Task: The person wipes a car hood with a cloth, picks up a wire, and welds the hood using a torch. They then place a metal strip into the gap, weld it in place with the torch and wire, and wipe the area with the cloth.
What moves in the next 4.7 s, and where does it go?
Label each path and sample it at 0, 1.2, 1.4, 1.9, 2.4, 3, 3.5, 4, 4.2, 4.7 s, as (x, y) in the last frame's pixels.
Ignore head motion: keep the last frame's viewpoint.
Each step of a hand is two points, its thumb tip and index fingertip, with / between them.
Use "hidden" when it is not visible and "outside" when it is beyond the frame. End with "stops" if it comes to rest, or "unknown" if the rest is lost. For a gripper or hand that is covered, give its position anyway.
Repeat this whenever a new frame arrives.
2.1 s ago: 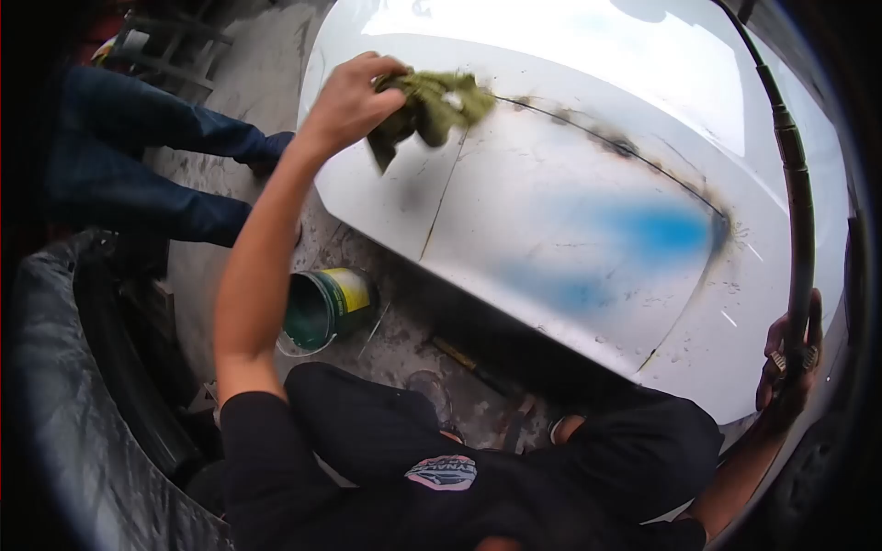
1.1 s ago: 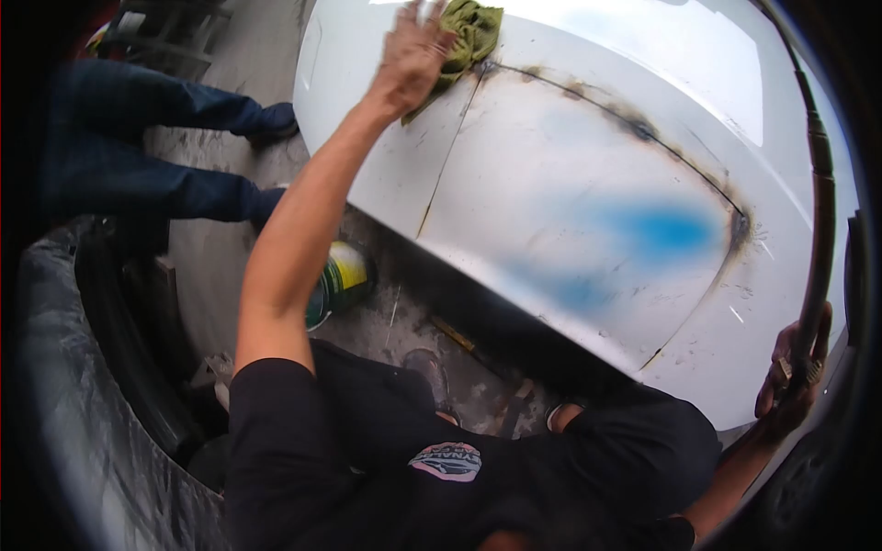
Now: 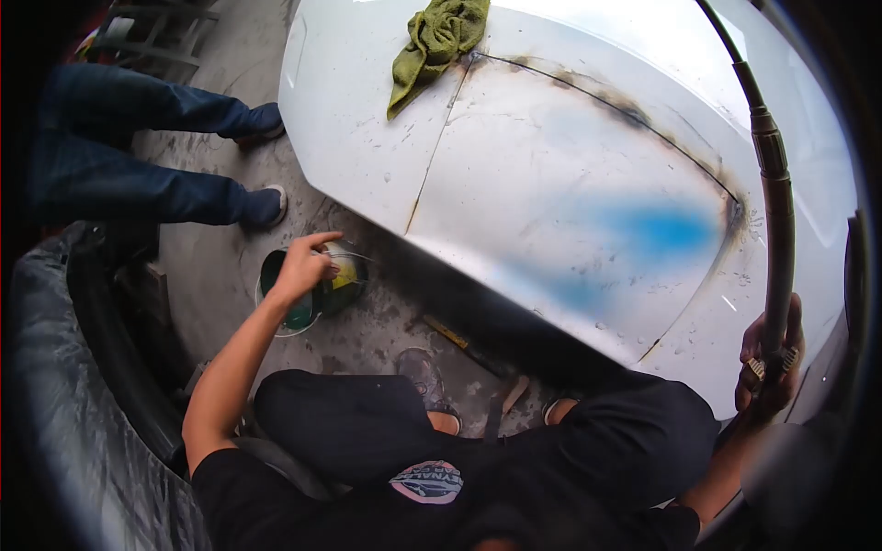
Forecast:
brass welding torch: (779, 207) (767, 193) (749, 184) (704, 172) (635, 166) (632, 166) (614, 178) (663, 193) (661, 191) (657, 188)
coiled welding wire: (345, 253) (394, 306) (376, 221) (436, 143) (438, 158) (439, 149) (440, 142) (469, 157) (468, 162) (463, 170)
left hand: (332, 263)/(343, 242) (387, 309)/(388, 302) (340, 237)/(350, 228) (421, 122)/(428, 127) (429, 146)/(435, 147) unknown
right hand: (795, 361)/(790, 287) (791, 362)/(774, 287) (783, 339)/(769, 266) (763, 315)/(738, 249) (712, 276)/(682, 231) (711, 271)/(678, 230) (714, 299)/(675, 253) (730, 312)/(704, 266) (727, 308)/(702, 262) (725, 301)/(696, 255)

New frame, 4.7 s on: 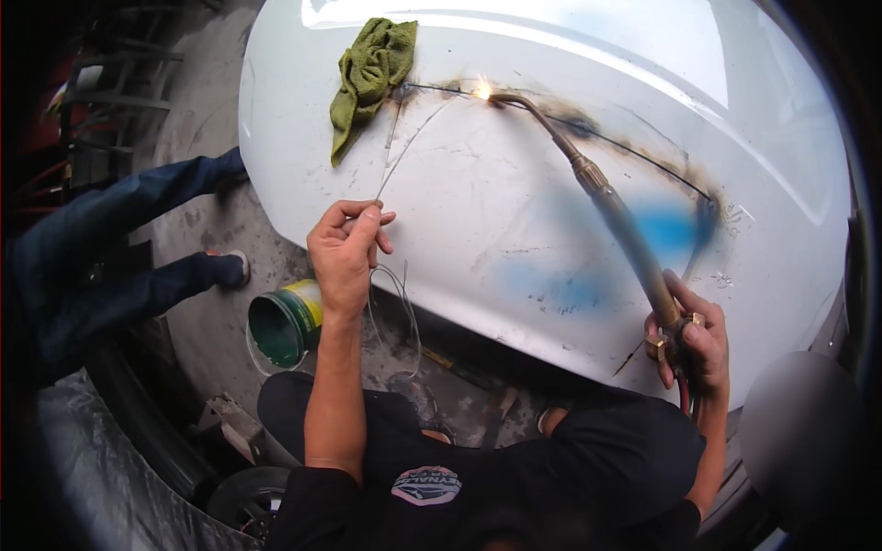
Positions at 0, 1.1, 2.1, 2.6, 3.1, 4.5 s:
brass welding torch: (609, 205) (582, 178) (620, 220) (649, 224) (645, 224) (659, 238)
coiled welding wire: (373, 241) (359, 236) (370, 233) (387, 239) (394, 240) (421, 239)
left hand: (375, 209)/(383, 208) (353, 204)/(361, 202) (367, 201)/(375, 198) (390, 206)/(397, 208) (400, 206)/(406, 207) (429, 207)/(436, 208)
right hand: (689, 327)/(660, 271) (679, 291)/(645, 239) (709, 356)/(678, 296) (717, 353)/(695, 296) (711, 348)/(688, 292) (715, 365)/(697, 309)

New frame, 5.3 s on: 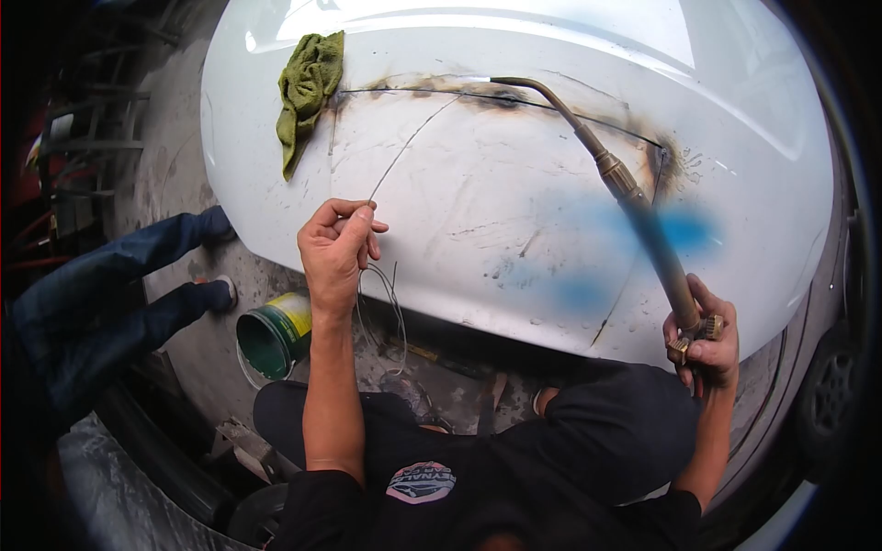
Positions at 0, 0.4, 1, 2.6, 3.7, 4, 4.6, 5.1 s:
brass welding torch: (631, 200) (621, 205) (606, 198) (619, 206) (620, 209) stops
coiled welding wire: (364, 241) (367, 241) (361, 242) (380, 240) stops
left hand: (366, 208)/(375, 209) (368, 208)/(376, 209) (364, 210)/(371, 210) (387, 206)/(391, 207) (384, 205)/(389, 206) (380, 207)/(385, 209) (385, 206)/(388, 206) (388, 206)/(391, 206)
right hand: (693, 350)/(685, 271) (683, 344)/(674, 272) (675, 334)/(663, 259) (677, 343)/(670, 272) (676, 342)/(670, 272) (683, 348)/(674, 271) (683, 350)/(678, 277) (679, 349)/(674, 279)

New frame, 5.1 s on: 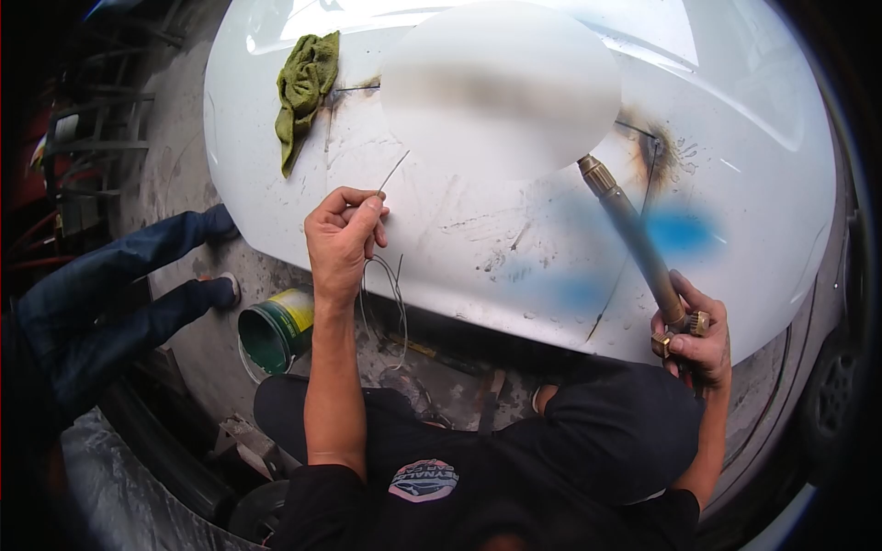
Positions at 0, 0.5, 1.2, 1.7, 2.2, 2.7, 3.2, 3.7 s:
brass welding torch: (615, 204) (613, 202) (612, 200) (633, 199) (615, 201) stops

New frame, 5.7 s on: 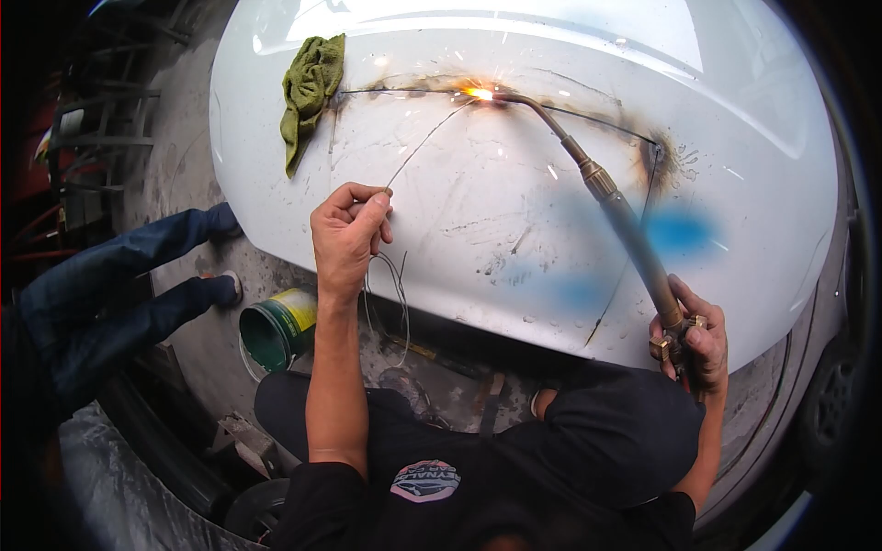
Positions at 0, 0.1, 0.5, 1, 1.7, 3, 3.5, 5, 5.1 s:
brass welding torch: (613, 204) (613, 204) (613, 203) (613, 204) (610, 204) (695, 230) (721, 276) (708, 333) (713, 321)
coiled welding wire: (376, 231) (376, 231) (377, 230) (378, 230) (377, 230) (366, 324) (333, 345) stops
hammer with yellow and black handle: (442, 358) (442, 358) (442, 358) (442, 358) (442, 358) (442, 358) (442, 358) (415, 353) (408, 358)
left hand: (384, 195)/(388, 198) (384, 195)/(388, 198) (385, 194)/(388, 196) (385, 192)/(390, 195) (386, 191)/(389, 196) (366, 303)/(357, 303) (447, 351)/(447, 346) (445, 380)/(445, 374) (445, 383)/(441, 374)
right hand: (691, 330)/(666, 275) (691, 330)/(666, 274) (691, 329)/(665, 274) (690, 329)/(665, 275) (689, 329)/(664, 275) (709, 321)/(704, 244) (723, 318)/(729, 247) (702, 381)/(731, 286) (702, 386)/(732, 290)

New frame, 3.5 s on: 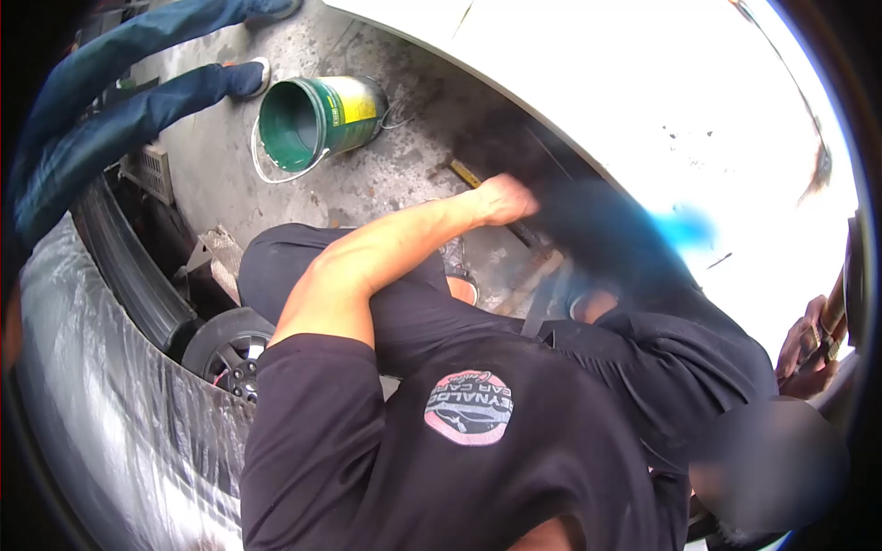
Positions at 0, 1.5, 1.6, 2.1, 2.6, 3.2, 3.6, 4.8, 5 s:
brass welding torch: (836, 306) (828, 343) (838, 338) hidden hidden hidden hidden hidden hidden
hammer with yellow and black handle: (475, 183) (473, 196) (463, 199) (470, 221) stops
left hand: (522, 207)/(523, 202) (503, 240)/(507, 234) (503, 243)/(501, 232) (543, 117)/(546, 95) (550, 127)/(554, 114) (543, 127)/(546, 118) (513, 98)/(514, 91) unknown
right hand: (834, 340)/(842, 289) (826, 381)/(846, 321) (825, 386)/(847, 324) unknown

